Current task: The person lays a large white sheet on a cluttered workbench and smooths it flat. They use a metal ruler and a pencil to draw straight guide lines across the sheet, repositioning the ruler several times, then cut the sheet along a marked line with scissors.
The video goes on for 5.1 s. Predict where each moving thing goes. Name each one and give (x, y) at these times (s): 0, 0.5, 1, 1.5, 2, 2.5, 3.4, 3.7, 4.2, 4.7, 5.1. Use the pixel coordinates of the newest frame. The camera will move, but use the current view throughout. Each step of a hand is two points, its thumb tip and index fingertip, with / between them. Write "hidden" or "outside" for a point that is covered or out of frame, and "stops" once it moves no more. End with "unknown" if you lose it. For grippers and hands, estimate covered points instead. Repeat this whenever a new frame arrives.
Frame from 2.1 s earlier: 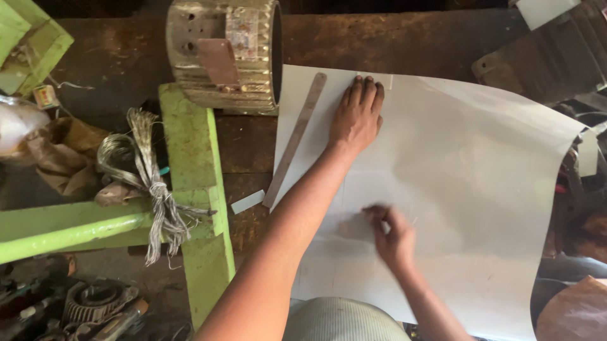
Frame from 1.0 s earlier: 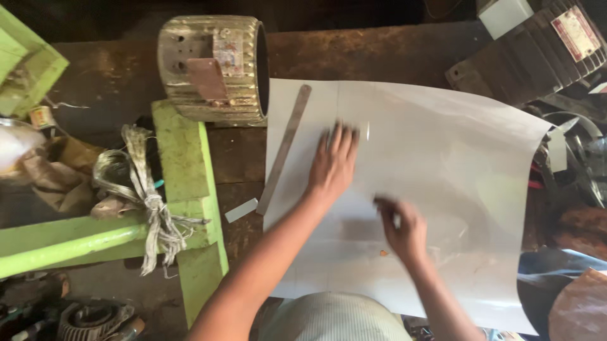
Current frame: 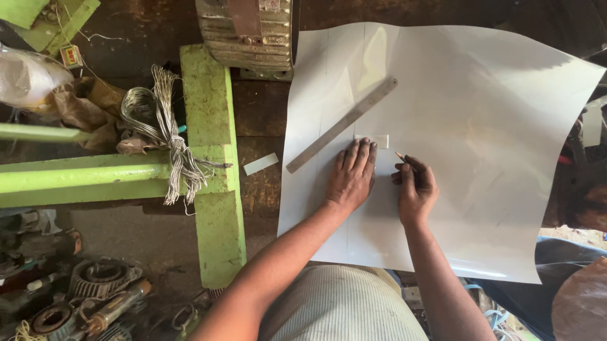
large white sheet: (422, 152) (422, 152) (422, 152) (422, 152) (437, 135) (436, 95) (435, 114) stops
metal ruler: (342, 125) (342, 125) (342, 125) (342, 125) (362, 94) (355, 77) stops
short pencil: (403, 158) (397, 160) (396, 145) (401, 167) (397, 174) (394, 134) (404, 193) (404, 194) (401, 192) (385, 189) (405, 175)
small white template strip: (375, 141) (375, 142) (379, 146) (367, 143) (374, 107) (360, 188) (360, 184) (362, 185) (363, 183) (365, 184) (321, 168)
left hand: (372, 170)/(371, 143) (377, 170)/(374, 141) (378, 162)/(381, 134) (365, 160)/(371, 134) (375, 125)/(377, 95) (362, 211)/(356, 192) (360, 213)/(359, 186) (360, 211)/(360, 186) (361, 212)/(362, 184) (360, 204)/(368, 179) (330, 195)/(321, 169)
right hand: (405, 162)/(405, 154) (399, 163)/(400, 156) (399, 148)/(395, 140) (402, 170)/(401, 167) (397, 175)/(401, 169) (397, 129)/(397, 120) (412, 197)/(408, 192) (412, 198)/(408, 192) (405, 196)/(405, 190) (385, 197)/(382, 188) (408, 177)/(407, 174)

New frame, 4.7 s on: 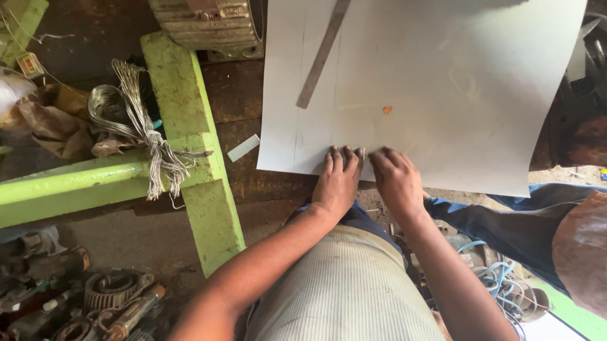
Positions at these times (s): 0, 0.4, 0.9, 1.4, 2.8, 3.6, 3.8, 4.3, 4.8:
metal ruler: (324, 49) (324, 49) (326, 72) (361, 119) (362, 111) stops
short pencil: (374, 154) (393, 137) (381, 150) (378, 152) (379, 153) (380, 152) (379, 152) (381, 153) (393, 134)
small white template strip: (355, 153) (307, 144) (288, 127) stops
left hand: (351, 175)/(357, 147) (320, 169)/(307, 144) (335, 126)/(329, 106) (365, 141)/(360, 82) (353, 147)/(358, 66) (357, 148)/(358, 68) (354, 149)/(358, 68) (354, 152)/(357, 69) unknown
right hand: (375, 162)/(371, 154) (395, 139)/(394, 136) (370, 151)/(389, 145) (358, 177)/(386, 150) (360, 178)/(388, 150) (362, 178)/(390, 150) (363, 178)/(389, 151) (365, 175)/(389, 151) (397, 138)/(396, 129)

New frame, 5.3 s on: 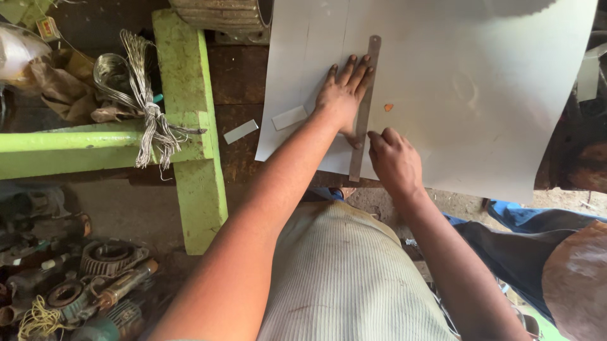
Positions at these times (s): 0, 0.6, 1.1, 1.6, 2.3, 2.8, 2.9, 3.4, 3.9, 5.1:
large white sheet: (417, 72) (417, 72) (417, 72) (411, 117) stops
metal ruler: (365, 107) (364, 102) (364, 105) (358, 76) (379, 46) (378, 45) (378, 45) (378, 45) (374, 50) (370, 41)
short pencil: (371, 134) (383, 67) (392, 74) (375, 145) (360, 153) (361, 153) (361, 153) (361, 153) (377, 137) (387, 21)
left hand: (353, 152)/(367, 67) (353, 153)/(369, 71) (354, 148)/(367, 69) (349, 116)/(357, 38) (356, 95)/(370, 14) (357, 95)/(370, 14) (358, 96)/(370, 14) (358, 96)/(370, 14) (359, 96)/(372, 14) (362, 97)/(382, 15)
right hand: (372, 148)/(369, 137) (381, 73)/(379, 63) (392, 75)/(397, 65) (376, 146)/(377, 142) (364, 158)/(367, 153) (363, 158)/(368, 155) (363, 157)/(367, 153) (363, 158)/(367, 153) (379, 142)/(379, 135) (387, 20)/(385, 13)

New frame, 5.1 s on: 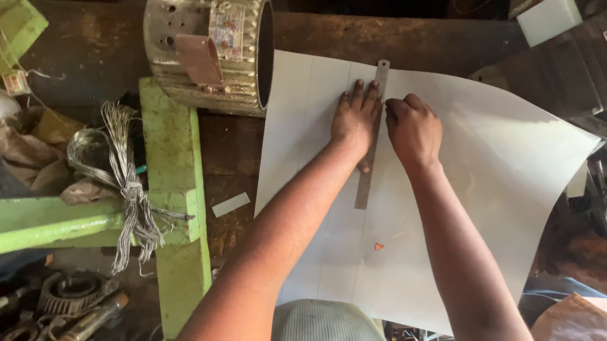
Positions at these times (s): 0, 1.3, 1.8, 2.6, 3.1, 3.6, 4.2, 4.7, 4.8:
large white sheet: (403, 194) (403, 194) (394, 197) (405, 202) (410, 183) (410, 183) (410, 183) (407, 163) (404, 166)
metal ruler: (373, 134) (307, 130) stops
short pencil: (387, 103) (319, 233) (298, 223) (298, 221) (306, 204) (302, 197) (311, 235) hidden hidden
scissors with brass handles: hidden hidden hidden hidden outside (385, 231) (356, 329) (347, 312) (344, 309)
left hand: (358, 165)/(380, 89) (326, 232)/(309, 230) (305, 220)/(289, 215) (303, 216)/(289, 216) (311, 200)/(297, 196) (310, 192)/(294, 181) (317, 238)/(298, 235) (337, 258)/(336, 261) (336, 257)/(336, 254)
right hand: (387, 103)/(386, 96) (544, 229)/(556, 224) (535, 205)/(553, 197) (452, 247)/(440, 241) (593, 309)/(603, 303) (392, 279)/(395, 254) outside outside/(333, 338) (337, 336)/(328, 337)

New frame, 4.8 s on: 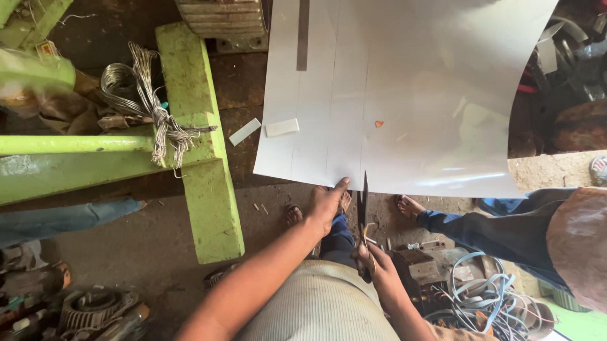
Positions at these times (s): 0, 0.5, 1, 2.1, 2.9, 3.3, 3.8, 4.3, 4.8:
large white sheet: (394, 81) (390, 89) (388, 92) (392, 97) (394, 98) (397, 96) (399, 97) (395, 100) (393, 103)
scissors with brass handles: (363, 227) (357, 224) (355, 224) (360, 190) (363, 174) (366, 158) (367, 142) (368, 134) (371, 115)
left hand: (347, 180)/(347, 182) (343, 184)/(343, 187) (344, 184)/(344, 190) (343, 198)/(345, 200) (344, 201)/(347, 204) (346, 201)/(348, 204) (344, 204)/(346, 208) (345, 207)/(345, 216) (343, 212)/(343, 219)
right hand: (361, 249)/(353, 258) (350, 245)/(345, 255) (347, 246)/(345, 258) (353, 209)/(348, 218) (356, 187)/(353, 200) (360, 171)/(353, 182) (357, 154)/(353, 168) (358, 144)/(356, 158) (361, 125)/(358, 138)

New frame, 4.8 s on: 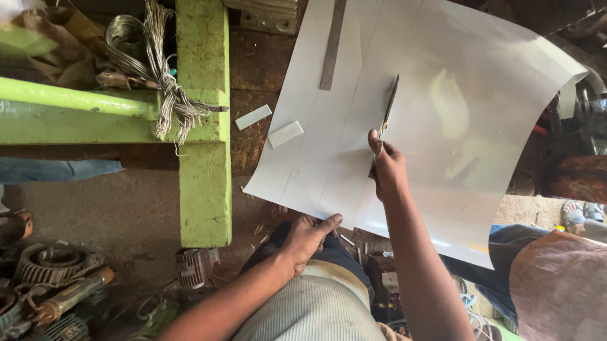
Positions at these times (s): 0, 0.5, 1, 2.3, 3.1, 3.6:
large white sheet: (408, 118) (403, 125) (403, 131) (393, 139) (449, 146) (461, 153)
scissors with brass handles: (384, 126) (386, 118) (390, 107) (400, 86) (409, 70) (435, 66)
white sheet piece with pencil lines: hidden hidden hidden hidden (327, 126) (333, 94)
left hand: (339, 218)/(336, 225) (334, 223)/(331, 232) (331, 229)/(328, 236) (323, 238)/(320, 248) (320, 240)/(316, 252) (346, 222)/(326, 203)
right hand: (373, 134)/(365, 145) (372, 123)/(367, 136) (377, 112)/(373, 125) (384, 88)/(380, 104) (396, 69)/(393, 85) (421, 71)/(411, 85)

